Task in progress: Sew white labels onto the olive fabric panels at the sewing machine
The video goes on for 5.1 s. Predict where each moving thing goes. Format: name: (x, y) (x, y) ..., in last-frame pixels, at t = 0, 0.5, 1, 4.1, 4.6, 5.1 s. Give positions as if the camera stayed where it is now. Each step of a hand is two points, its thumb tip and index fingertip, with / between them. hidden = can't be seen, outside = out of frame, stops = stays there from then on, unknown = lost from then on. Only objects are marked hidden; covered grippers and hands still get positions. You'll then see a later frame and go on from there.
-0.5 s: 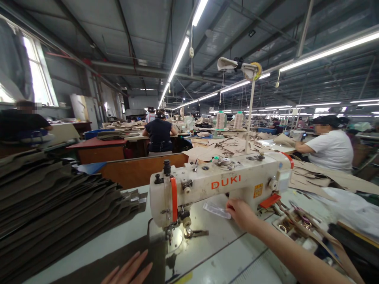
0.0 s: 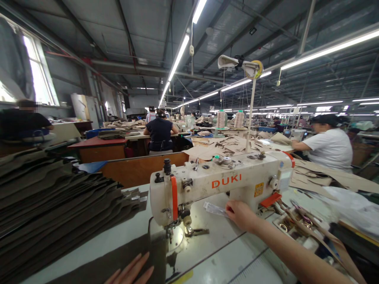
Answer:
olive fabric panel: hidden outside outside (103, 276) (110, 268) (115, 261)
white label: (216, 210) (190, 244) (151, 265) (149, 260) (153, 252) (154, 249)
right hand: (229, 211)/(227, 216) (209, 239)/(205, 245) outside (175, 260)/(174, 263) (178, 252)/(177, 256) (178, 250)/(178, 254)

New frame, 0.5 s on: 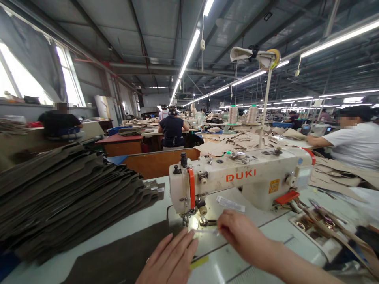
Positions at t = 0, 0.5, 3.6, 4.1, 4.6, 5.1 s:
olive fabric panel: (129, 256) (114, 266) (132, 251) (137, 245) (141, 240) (137, 243)
white label: (204, 232) (170, 246) (168, 242) (171, 236) (172, 233) (172, 230)
left hand: (185, 262)/(198, 244) (155, 254)/(170, 250) (175, 260)/(185, 242) (179, 252)/(188, 236) (182, 247)/(189, 233) (181, 245)/(188, 230)
right hand: (223, 229)/(219, 234) (183, 279)/(179, 268) (191, 245)/(190, 248) (193, 238)/(192, 241) (193, 237)/(193, 240) (193, 240)/(194, 242)

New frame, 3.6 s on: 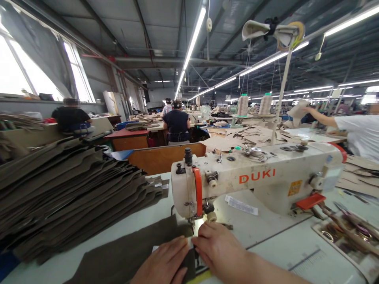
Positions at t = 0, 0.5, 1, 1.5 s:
olive fabric panel: (133, 254) (139, 248) (143, 242) (139, 245)
white label: (173, 245) (176, 238) (177, 235) (177, 232)
left hand: (181, 266)/(192, 246) (185, 257)/(195, 239) (188, 253)/(195, 237) (187, 250)/(194, 233)
right hand: (198, 250)/(197, 252) (200, 242)/(200, 245) (200, 240)/(200, 244) (200, 243)/(201, 246)

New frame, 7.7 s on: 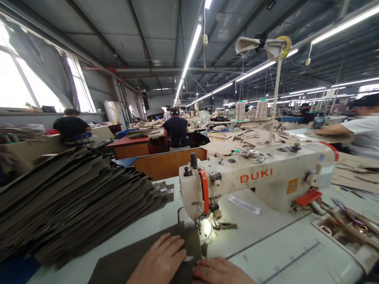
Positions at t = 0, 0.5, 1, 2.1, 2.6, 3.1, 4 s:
olive fabric panel: (142, 259) (146, 259) (149, 256) (149, 256) (147, 259) (140, 266) (151, 251)
white label: (187, 259) (194, 250) (197, 251) (198, 251) (199, 250) (182, 252) (186, 238)
left hand: (170, 260)/(186, 258) (176, 260)/(195, 250) (178, 266)/(198, 261) (178, 264)/(201, 259) (180, 266)/(200, 257) unknown

